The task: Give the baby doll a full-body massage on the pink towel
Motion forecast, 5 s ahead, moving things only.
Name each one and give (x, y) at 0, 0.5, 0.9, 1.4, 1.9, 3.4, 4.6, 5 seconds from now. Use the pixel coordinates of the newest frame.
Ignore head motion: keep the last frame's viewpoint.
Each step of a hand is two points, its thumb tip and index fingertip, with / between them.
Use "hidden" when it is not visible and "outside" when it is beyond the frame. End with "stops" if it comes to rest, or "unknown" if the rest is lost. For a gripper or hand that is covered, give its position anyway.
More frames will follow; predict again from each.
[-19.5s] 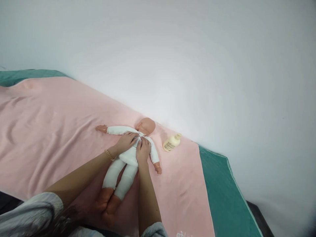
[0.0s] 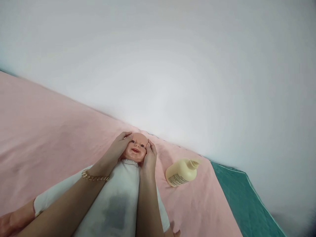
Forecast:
left hand: (134, 135)/(133, 134) (133, 136)/(134, 134) (127, 136)/(125, 131) (131, 153)/(126, 135) (128, 149)/(125, 136) (132, 153)/(127, 136) (133, 152)/(128, 136) (130, 149)/(127, 135)
right hand: (147, 142)/(146, 139) (147, 142)/(147, 138) (150, 147)/(150, 143) (135, 156)/(150, 144) (142, 154)/(149, 143) (135, 155)/(149, 143) (136, 154)/(149, 143) (142, 153)/(150, 143)

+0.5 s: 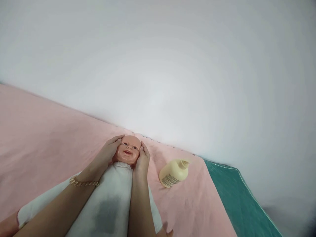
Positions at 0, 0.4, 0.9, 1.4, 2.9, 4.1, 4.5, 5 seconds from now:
left hand: (124, 139)/(126, 137) (118, 139)/(117, 135) (123, 156)/(119, 139) (119, 152)/(117, 139) (124, 156)/(119, 139) (124, 155)/(120, 139) (121, 152)/(118, 139) (119, 149)/(119, 139)
right hand: (140, 145)/(140, 140) (142, 149)/(143, 145) (127, 159)/(142, 146) (134, 156)/(141, 146) (127, 158)/(142, 145) (128, 157)/(142, 146) (133, 155)/(142, 145) (137, 153)/(141, 146)

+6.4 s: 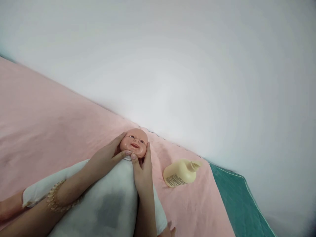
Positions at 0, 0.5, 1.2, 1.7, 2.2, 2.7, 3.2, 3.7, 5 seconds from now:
baby doll with white cloth body: (114, 198) (114, 198) (114, 198) (114, 198) (116, 194) (107, 199) stops
left hand: (131, 147)/(126, 131) (127, 145)/(125, 131) (133, 152)/(129, 133) (126, 145)/(124, 132) (123, 143)/(125, 133) (128, 144)/(127, 128) (191, 156)/(182, 167) (194, 155)/(190, 165) (120, 219)/(139, 187)
right hand: (135, 152)/(149, 141) (144, 150)/(149, 141) (135, 152)/(149, 141) (141, 150)/(149, 141) (148, 149)/(148, 142) (166, 155)/(165, 142) (212, 174)/(202, 160) (206, 171)/(198, 158) (119, 206)/(112, 164)

